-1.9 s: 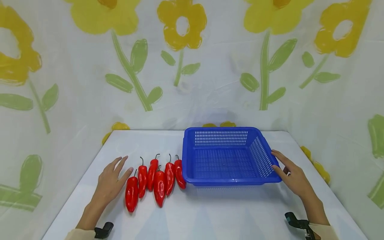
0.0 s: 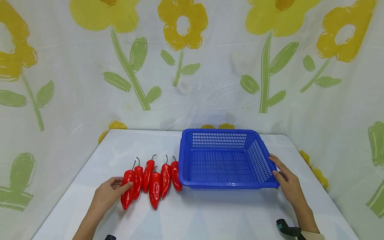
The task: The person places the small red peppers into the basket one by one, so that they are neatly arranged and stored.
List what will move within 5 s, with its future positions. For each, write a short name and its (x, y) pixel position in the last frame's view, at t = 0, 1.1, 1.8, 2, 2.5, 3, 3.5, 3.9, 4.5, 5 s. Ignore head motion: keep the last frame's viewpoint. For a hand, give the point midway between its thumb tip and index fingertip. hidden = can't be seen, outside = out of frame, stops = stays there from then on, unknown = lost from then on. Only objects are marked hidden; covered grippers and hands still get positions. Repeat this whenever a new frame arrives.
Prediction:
red pepper: (128, 188) (157, 162) (179, 152) (187, 151) (201, 150) (214, 150) (227, 153) (236, 154) (239, 157) (243, 160)
left hand: (125, 183) (154, 159) (177, 146) (184, 145) (199, 144) (212, 146) (224, 148) (233, 149) (237, 154) (240, 157)

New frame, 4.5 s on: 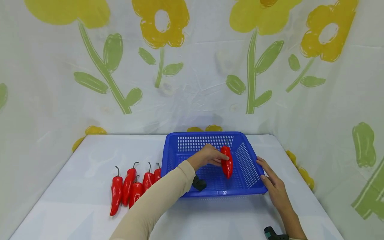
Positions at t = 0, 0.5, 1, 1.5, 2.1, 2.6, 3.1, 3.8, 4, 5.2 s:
red pepper: (227, 162) (230, 164) (233, 165) stops
left hand: (224, 158) (227, 161) (228, 160) (229, 160) (230, 148) (217, 141) (202, 143) (188, 149) (180, 150) (167, 155)

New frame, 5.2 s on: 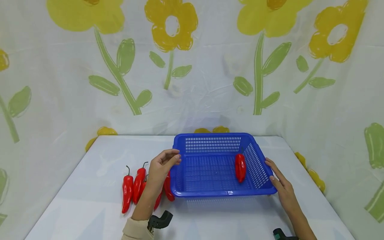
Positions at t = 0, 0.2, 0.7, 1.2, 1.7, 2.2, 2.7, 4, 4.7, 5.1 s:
left hand: (177, 154) (175, 154) (170, 156) (167, 157) (162, 160) (159, 163) (156, 164) (137, 164) (126, 166) (124, 168)

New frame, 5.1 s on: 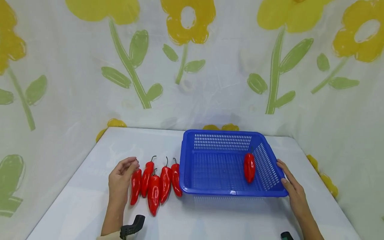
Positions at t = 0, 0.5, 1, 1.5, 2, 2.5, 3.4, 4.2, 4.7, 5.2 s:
red pepper: (136, 185) (136, 185) (136, 185) (136, 185) (135, 186) (134, 182) (171, 161) (204, 151) (214, 153) (230, 159)
left hand: (134, 161) (128, 168) (127, 172) (128, 177) (133, 182) (132, 177) (168, 156) (203, 144) (214, 147) (229, 153)

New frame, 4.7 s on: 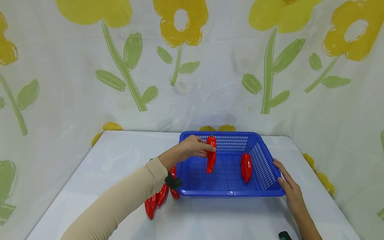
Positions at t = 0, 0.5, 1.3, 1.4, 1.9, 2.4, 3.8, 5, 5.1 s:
red pepper: (211, 154) (227, 159) (234, 165) (234, 165) (234, 167) (237, 168) stops
left hand: (210, 148) (226, 154) (232, 159) (232, 158) (230, 158) (232, 159) (215, 150) (164, 154) (159, 155)

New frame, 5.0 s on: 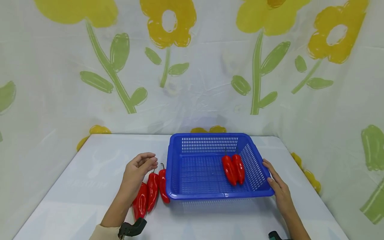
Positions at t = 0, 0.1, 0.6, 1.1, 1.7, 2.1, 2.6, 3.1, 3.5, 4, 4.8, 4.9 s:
red pepper: (133, 185) (133, 185) (133, 185) (133, 185) (133, 185) (132, 187) (132, 186) (129, 184) (130, 183) (134, 179) (155, 165) (159, 164)
left hand: (153, 158) (148, 159) (134, 169) (124, 173) (126, 179) (130, 183) (129, 183) (127, 181) (127, 179) (129, 175) (148, 162) (152, 161)

